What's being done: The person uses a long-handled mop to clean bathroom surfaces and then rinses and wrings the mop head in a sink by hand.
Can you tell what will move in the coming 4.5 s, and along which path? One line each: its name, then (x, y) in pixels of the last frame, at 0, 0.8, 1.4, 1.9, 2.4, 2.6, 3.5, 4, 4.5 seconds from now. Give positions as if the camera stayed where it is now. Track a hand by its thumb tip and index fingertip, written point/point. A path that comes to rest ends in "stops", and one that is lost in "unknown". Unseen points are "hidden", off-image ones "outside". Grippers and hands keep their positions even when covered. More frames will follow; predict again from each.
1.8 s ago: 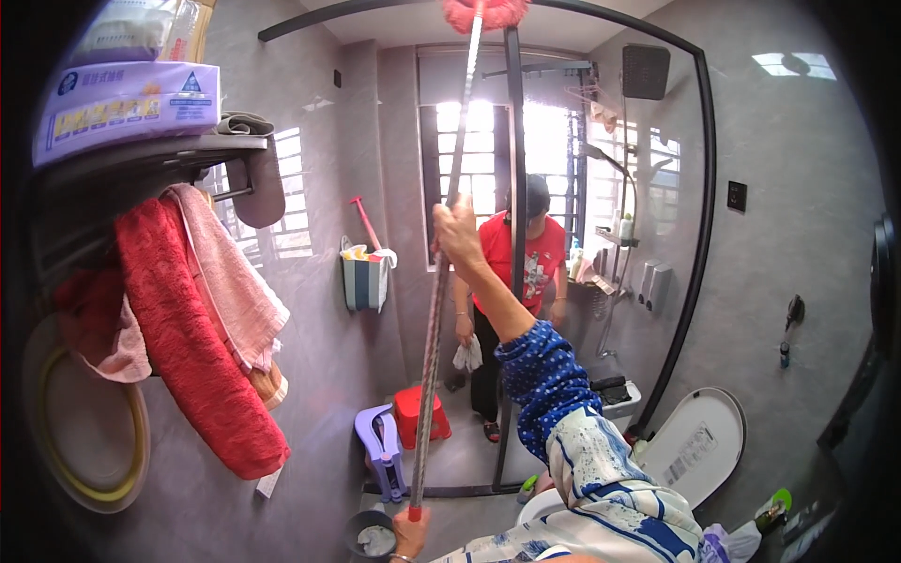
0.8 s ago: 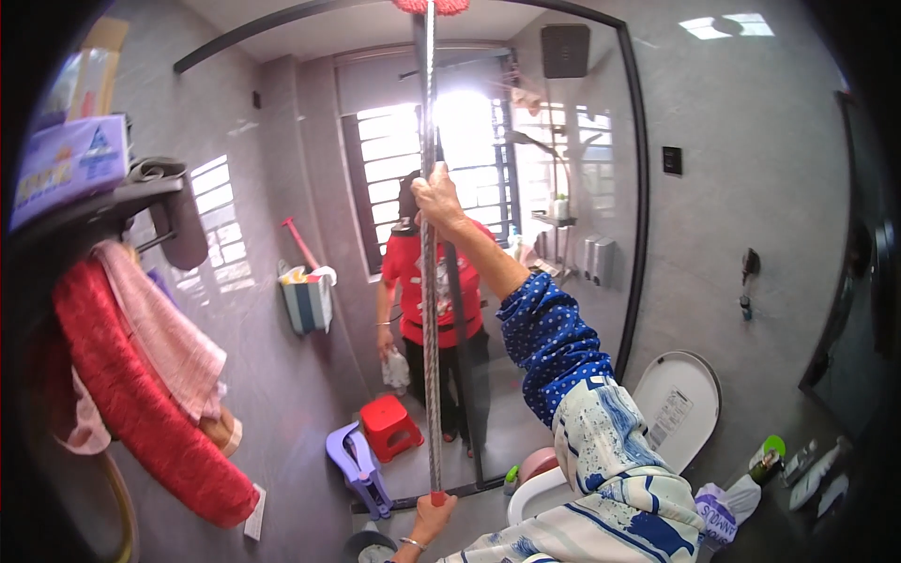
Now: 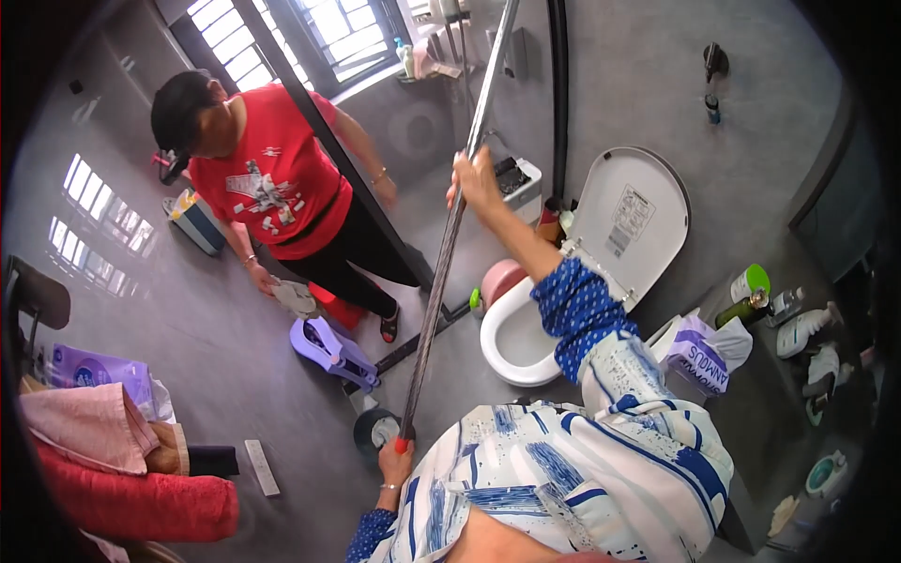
red mop with long metal handle: (462, 190) (495, 323) (451, 284) (499, 261) (515, 325) (522, 326) (549, 306) (662, 296) (629, 155)
left hand: (411, 442)/(404, 448) (406, 553)/(398, 554) (433, 530)/(422, 530) (429, 509)/(421, 513) (417, 549)/(411, 548) (418, 552)/(416, 552) (447, 491)/(437, 490) (495, 468)/(486, 461) (529, 317)/(526, 273)
right hand: (454, 158)/(464, 161) (484, 313)/(488, 313) (428, 269)/(433, 260) (485, 238)/(489, 235) (510, 307)/(510, 312) (516, 308)/(518, 315) (488, 297)/(505, 290) (609, 272)/(600, 276) (626, 132)/(631, 131)

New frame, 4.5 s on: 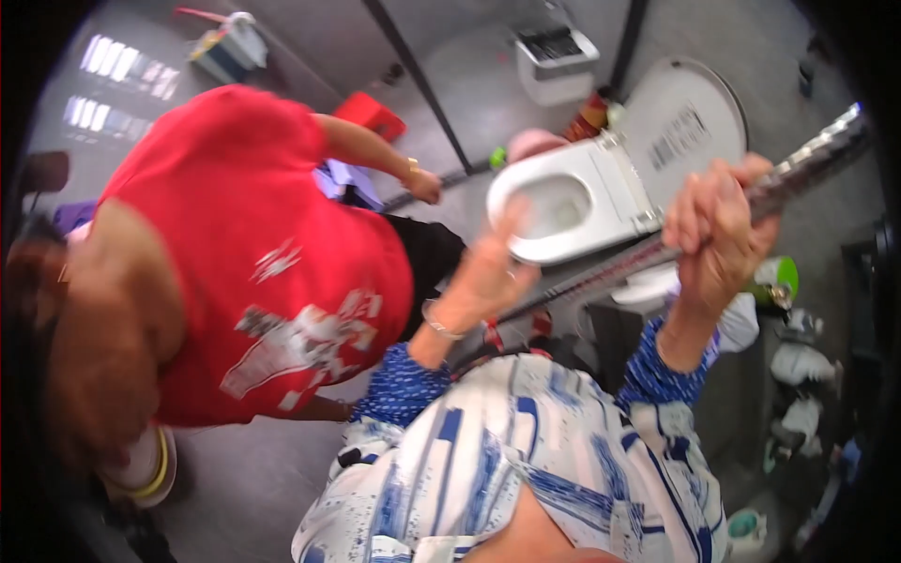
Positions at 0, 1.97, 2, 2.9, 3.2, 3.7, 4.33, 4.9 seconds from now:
red mop with long metal handle: (711, 225) (403, 31) (410, 28) outside outside outside (446, 10) (475, 74)
left hand: (521, 296)/(527, 247) (418, 241)/(416, 247) (416, 245)/(414, 251) (405, 147)/(399, 159) (398, 173)/(394, 185) (370, 123)/(368, 136) (400, 230)/(396, 239) (386, 263)/(376, 270)
right hand: (725, 190)/(731, 185) (368, 37)/(370, 37) (363, 45)/(364, 45) outside outside unknown

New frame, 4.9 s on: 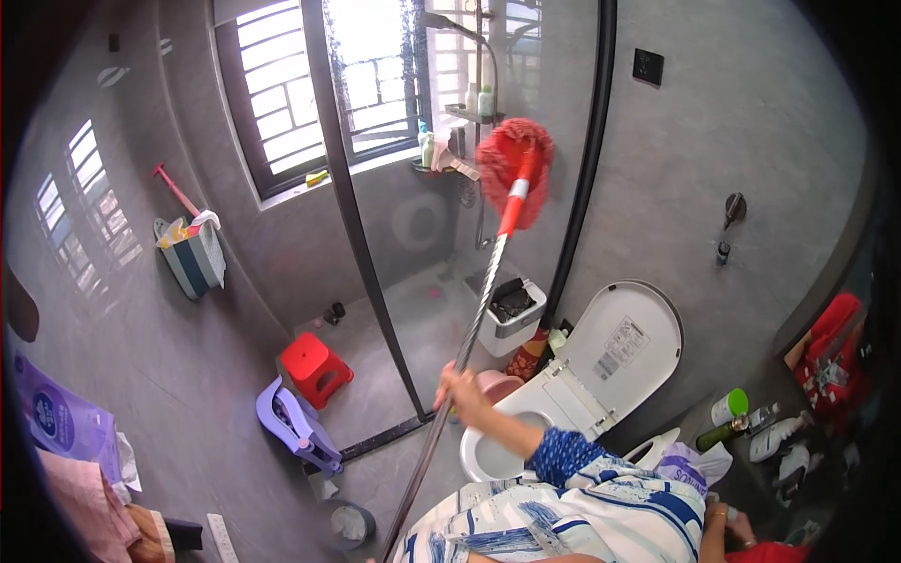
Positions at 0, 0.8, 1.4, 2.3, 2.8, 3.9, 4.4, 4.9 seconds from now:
red mop with long metal handle: (458, 369) (508, 179) (492, 362) (430, 309) (453, 407) (475, 327) (490, 289) (490, 385)
left hand: (389, 544)/(379, 551) (428, 415)/(412, 429) (353, 544)/(338, 549) (369, 553)/(354, 558) outside (476, 228)/(477, 196) (487, 151)/(502, 155) (488, 191)/(493, 214)
right hand: (442, 370)/(442, 377) (506, 133)/(510, 146) (492, 346)/(492, 354) (448, 309)/(446, 300) (451, 382)/(450, 377) (455, 337)/(456, 326) (473, 357)/(482, 341) (494, 488)/(498, 484)

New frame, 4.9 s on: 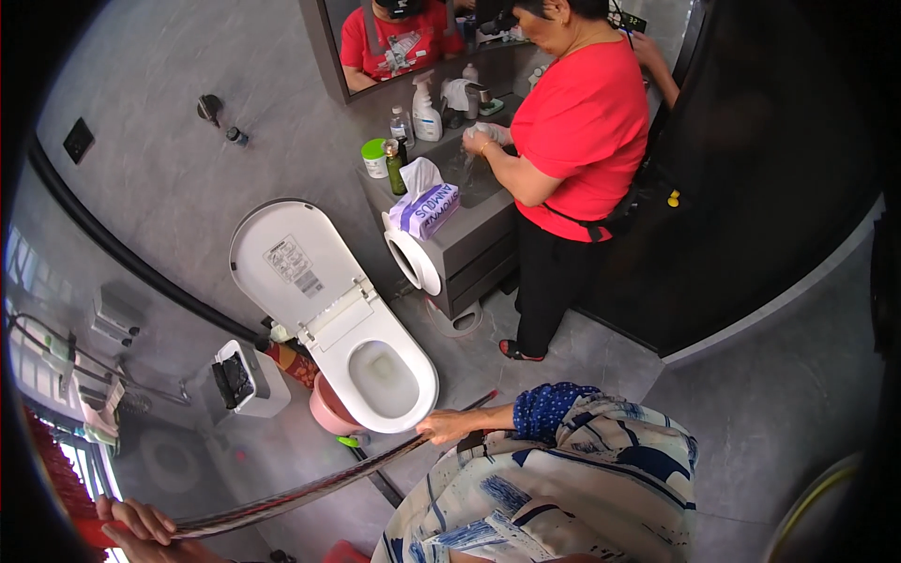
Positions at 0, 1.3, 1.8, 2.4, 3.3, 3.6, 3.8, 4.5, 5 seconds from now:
red mop with long metal handle: (317, 488) (239, 507) (363, 486) (425, 465) (410, 454) (382, 467) (413, 468) (411, 452) (388, 455)
right hand: (432, 441)/(427, 436) (403, 441)/(397, 436) (461, 434)/(460, 431) (538, 427)/(539, 425) (544, 409)/(542, 405) (526, 422)/(527, 418) (557, 430)/(556, 428) (560, 412)/(560, 410) (537, 409)/(531, 401)

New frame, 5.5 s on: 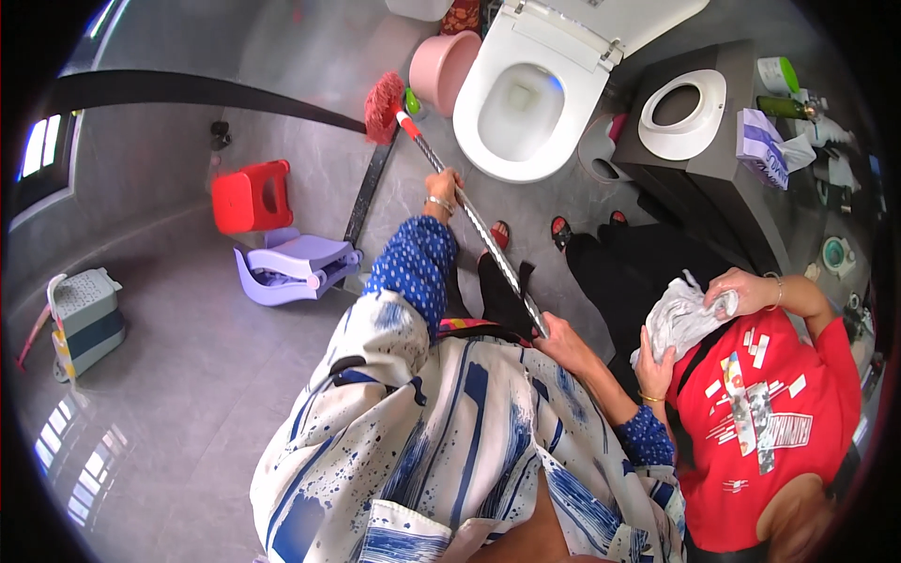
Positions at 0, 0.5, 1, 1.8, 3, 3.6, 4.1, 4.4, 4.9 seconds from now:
red mop with long metal handle: (467, 208) (477, 172) (504, 189) (580, 76) (194, 330) (199, 384) (184, 414) (175, 382) (122, 307)
left hand: (449, 168)/(452, 172) (465, 138)/(468, 145) (501, 166)/(497, 172) (652, 80)/(645, 87) (85, 353)/(136, 354) (154, 412)/(173, 396) (152, 439)/(170, 422) (144, 410)/(165, 400) (88, 283)/(105, 280)
right hand: (536, 344)/(538, 336) (540, 333)/(544, 326) (593, 380)/(594, 371) (591, 331)/(591, 323) (486, 199)/(475, 182) (442, 169)/(429, 160) (369, 146)/(335, 140) (365, 106)/(321, 80) (416, 78)/(397, 43)

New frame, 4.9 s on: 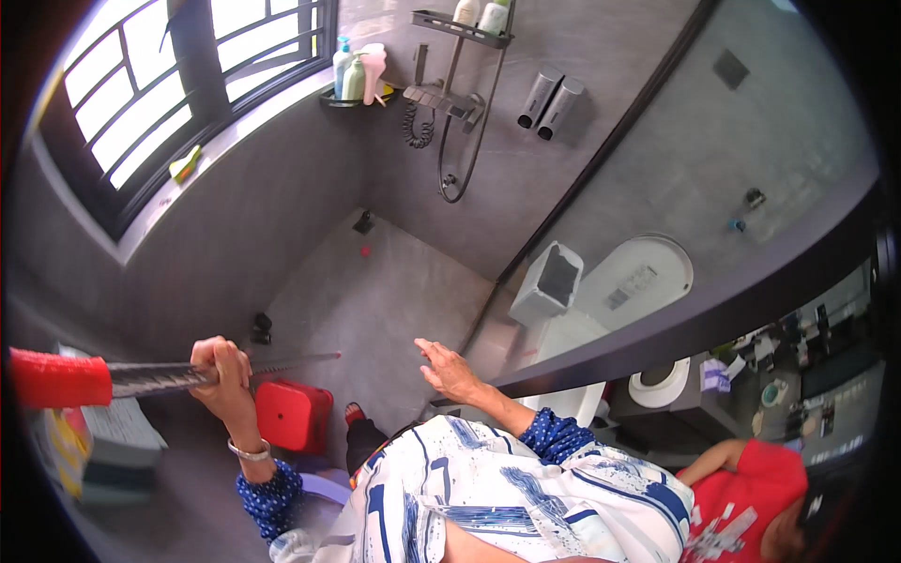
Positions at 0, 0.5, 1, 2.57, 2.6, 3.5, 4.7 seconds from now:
red mop with long metal handle: (225, 372) (245, 312) (367, 212) (508, 246) (519, 249) (615, 260) (644, 149)
left hand: (219, 342)/(225, 352) (255, 284)/(257, 290) (368, 188)/(372, 197) (511, 254)/(504, 254) (520, 258)/(514, 259) (667, 260)/(655, 266) (529, 305)/(523, 272)
right hand: (426, 368)/(420, 340) (442, 364)/(442, 345) (470, 368)/(469, 359) (516, 266)/(546, 228) (525, 270)/(557, 232) (584, 271)/(590, 266) (633, 132)/(631, 138)

